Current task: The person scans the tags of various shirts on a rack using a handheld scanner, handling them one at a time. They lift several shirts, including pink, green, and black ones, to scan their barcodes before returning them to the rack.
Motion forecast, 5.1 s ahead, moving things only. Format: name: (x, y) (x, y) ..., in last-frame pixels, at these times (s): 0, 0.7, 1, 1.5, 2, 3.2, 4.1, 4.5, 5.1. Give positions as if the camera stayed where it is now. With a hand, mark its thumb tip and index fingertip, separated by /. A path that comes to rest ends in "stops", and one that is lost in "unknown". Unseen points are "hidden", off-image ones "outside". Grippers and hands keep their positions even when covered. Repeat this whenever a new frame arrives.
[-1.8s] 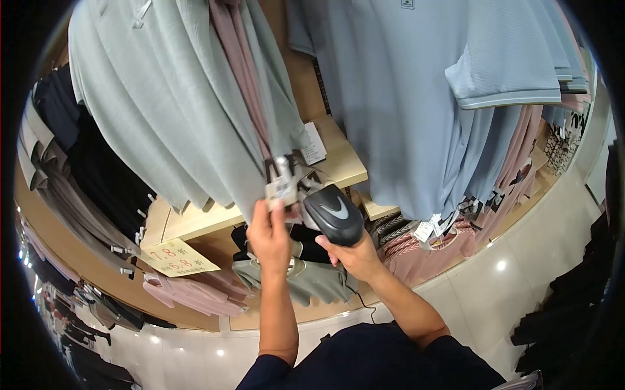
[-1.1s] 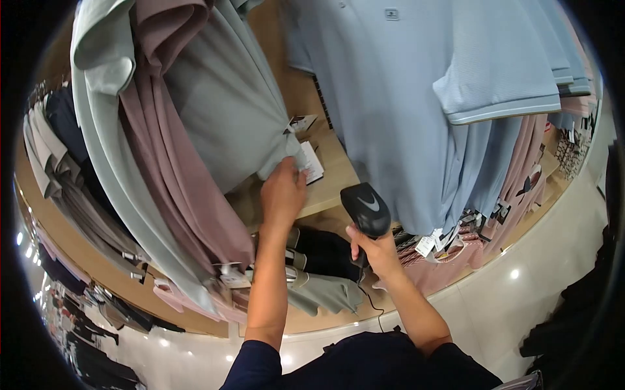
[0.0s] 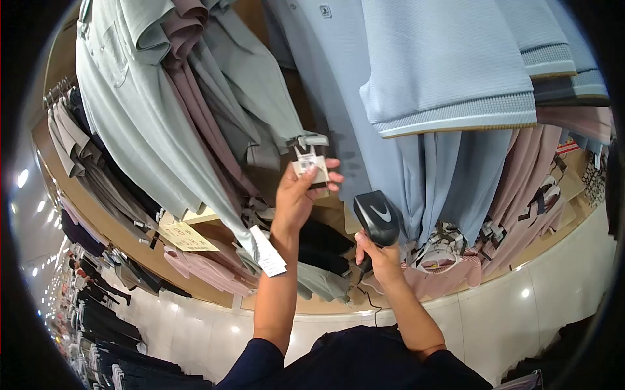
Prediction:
black handheld barcode scanner: (377, 219) (352, 228) (363, 251) (332, 289) (360, 331) (401, 369) (395, 380) outside (400, 377)
sage green polo shirt with olive collar: (317, 283) (317, 283) (317, 283) (317, 283) (317, 283) (296, 287) (311, 295) (295, 298) (291, 275)
dark navy polo shirt with olive collar: (322, 261) (322, 261) (322, 261) (322, 261) (322, 261) (322, 261) (317, 271) (290, 275) (311, 276)
pale mint shirt: (142, 132) (142, 132) (114, 159) (204, 197) stops
mauve shirt: (203, 117) (203, 117) (167, 165) hidden hidden (243, 183) stops
pale gray-green shirt: (249, 88) (250, 99) (236, 109) stops
left hand: (313, 163)/(325, 157) (269, 190)/(284, 180) (186, 229)/(181, 212) (273, 299)/(275, 302) (277, 285)/(277, 270) (296, 278)/(292, 282) (319, 279)/(323, 267) (314, 301)/(316, 299) (297, 285)/(314, 273)
right hand: (358, 236)/(359, 236) (334, 244)/(335, 245) (346, 262)/(349, 260) (322, 296)/(326, 295) (350, 337)/(357, 338) (390, 374)/(395, 377) (385, 385)/(390, 386) outside (389, 380)/(391, 383)

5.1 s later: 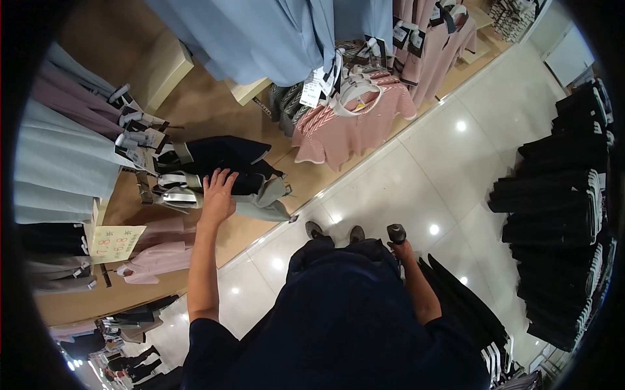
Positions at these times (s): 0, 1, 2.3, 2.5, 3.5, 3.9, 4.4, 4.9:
black handheld barcode scanner: (396, 234) (408, 252) (387, 226) (384, 222) (301, 249) (267, 258) (251, 250) (250, 255)
dark navy polo shirt with olive collar: (239, 183) (221, 165) (221, 165) (221, 165) hidden hidden hidden hidden
left hand: (229, 199)/(235, 173) (317, 124)/(305, 103) (290, 275)/(286, 280) (290, 337)/(295, 338) (168, 310)/(173, 310) (124, 307)/(124, 303) (142, 270)/(136, 267) (167, 274)/(167, 272)
right hand: (388, 243)/(392, 245) (397, 259)/(401, 261) (396, 265)/(400, 263) (381, 233)/(386, 232) (306, 285)/(307, 287) (269, 269)/(272, 267) (252, 261)/(256, 258) (250, 265)/(251, 265)

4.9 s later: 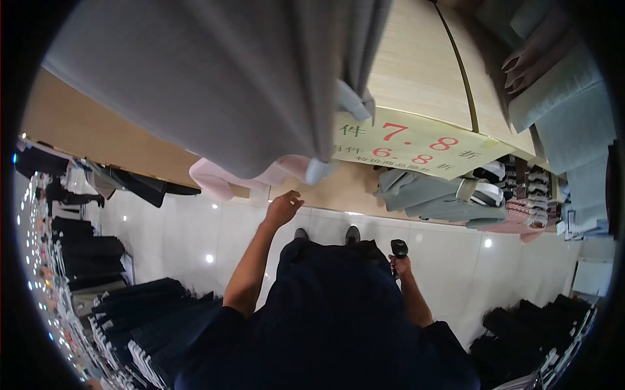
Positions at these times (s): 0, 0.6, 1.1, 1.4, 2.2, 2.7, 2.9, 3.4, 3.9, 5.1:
black handheld barcode scanner: (398, 250) (352, 283) (345, 317) (346, 311) (348, 317) (348, 313) (357, 302) (377, 282) (400, 282) (241, 260)
light pink polo shirt on hanger: (239, 177) (239, 177) (239, 177) (239, 177) (239, 177) (257, 175) (262, 176) (299, 261) (323, 272) (250, 226)
left hand: (301, 202)/(298, 197) (278, 205)/(278, 191) (311, 214)/(314, 207) (248, 180)/(250, 176) (267, 186)/(269, 180) (226, 151)/(218, 140) (226, 154)/(221, 143) (233, 239)/(228, 215) (177, 257)/(170, 213) (231, 238)/(235, 233)
right hand: (390, 257)/(390, 258) (340, 285)/(343, 287) (331, 316)/(334, 317) (337, 313)/(340, 312) (339, 318)/(340, 320) (338, 315)/(341, 316) (344, 304)/(347, 306) (365, 284)/(365, 286) (397, 280)/(392, 273) (231, 272)/(242, 267)

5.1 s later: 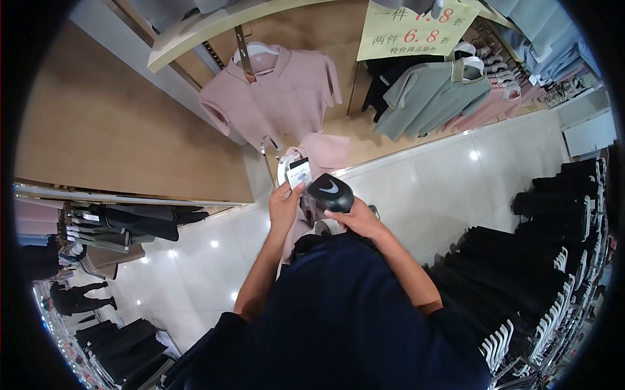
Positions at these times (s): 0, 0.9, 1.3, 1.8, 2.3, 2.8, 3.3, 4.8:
black handheld barcode scanner: (330, 194) (406, 232) (412, 202) (405, 213) (393, 223) (387, 241) (412, 218) (430, 221)
light pink polo shirt on hanger: (313, 166) (281, 161) (287, 134) (288, 126) stops
dusty pink polo shirt on hanger: (271, 97) (271, 97) (271, 97) (271, 97) (292, 92) (273, 114) (262, 248) (439, 171)
left hand: (302, 185)/(303, 179) (257, 145)/(256, 132) (251, 111)/(243, 100) (238, 101)/(233, 89) (233, 68)/(237, 64) (237, 128)/(236, 121) (247, 226)/(243, 227) (403, 347)/(349, 294)
right hand: (327, 212)/(331, 206) (399, 237)/(398, 237) (404, 207)/(407, 210) (395, 216)/(399, 217) (382, 226)/(387, 227) (386, 242)/(382, 241) (404, 225)/(408, 227) (431, 217)/(422, 219)

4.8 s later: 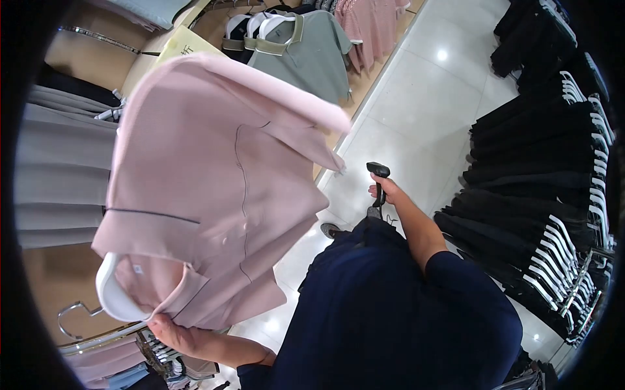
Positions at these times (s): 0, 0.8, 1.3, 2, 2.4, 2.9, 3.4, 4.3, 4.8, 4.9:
black handheld barcode scanner: (378, 175) (368, 204) (367, 173) (360, 175) (362, 167) (341, 153) (336, 159) (293, 193) (300, 183) (313, 177)
dusty pink polo shirt on hanger: (220, 195) (206, 212) (195, 217) (187, 215) (184, 217) (201, 232) (272, 228) (309, 219) (300, 225) (289, 224)
left hand: (152, 318)/(149, 300) (141, 319)/(140, 302) (148, 315)/(142, 301) (137, 315)/(132, 302) (135, 317)/(130, 304) (141, 315)/(135, 302) (223, 243)/(200, 238) (271, 221)/(278, 220) (266, 221)/(253, 209) (257, 230)/(239, 219)
right hand: (371, 174)/(372, 179) (351, 180)/(347, 187) (357, 174)/(358, 177) (351, 175)/(352, 180) (359, 161)/(350, 171) (331, 164)/(333, 158) (330, 176)/(330, 167) (295, 208)/(301, 208) (300, 196)/(309, 198) (310, 187)/(319, 191)

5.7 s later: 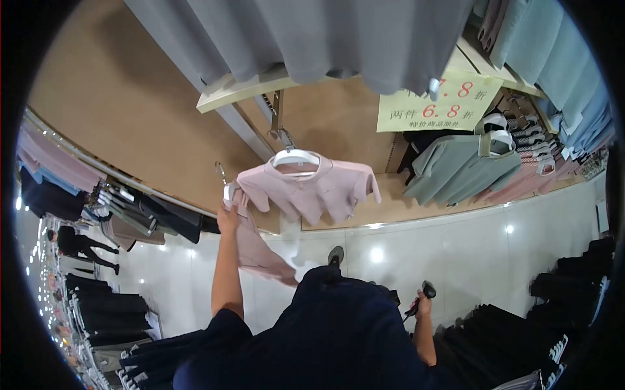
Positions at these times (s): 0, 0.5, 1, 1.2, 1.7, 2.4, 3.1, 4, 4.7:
black handheld barcode scanner: (428, 292) (397, 308) (394, 302) (391, 307) (412, 311) (464, 307) (471, 309) (514, 258) (527, 261)
dusty pink polo shirt on hanger: (256, 246) (245, 189) (323, 154) (315, 158) (313, 156) (313, 156) (313, 156) (313, 156) hidden
sage green polo shirt with olive collar: (459, 169) (459, 169) (459, 169) (459, 169) (459, 169) (459, 169) (459, 169) (504, 159) (548, 188)
left hand: (235, 207)/(225, 202) (254, 154)/(254, 143) (266, 117)/(266, 109) (266, 122)/(268, 115) (235, 133)/(234, 131) (347, 289)/(346, 289) (465, 211)/(461, 212) (502, 149)/(493, 141) (568, 185)/(564, 175)
right hand: (419, 290)/(419, 295) (388, 304)/(388, 309) (385, 298)/(383, 302) (383, 302)/(383, 307) (404, 308)/(403, 312) (457, 306)/(457, 309) (466, 308)/(464, 309) (510, 260)/(508, 263) (524, 261)/(521, 263)

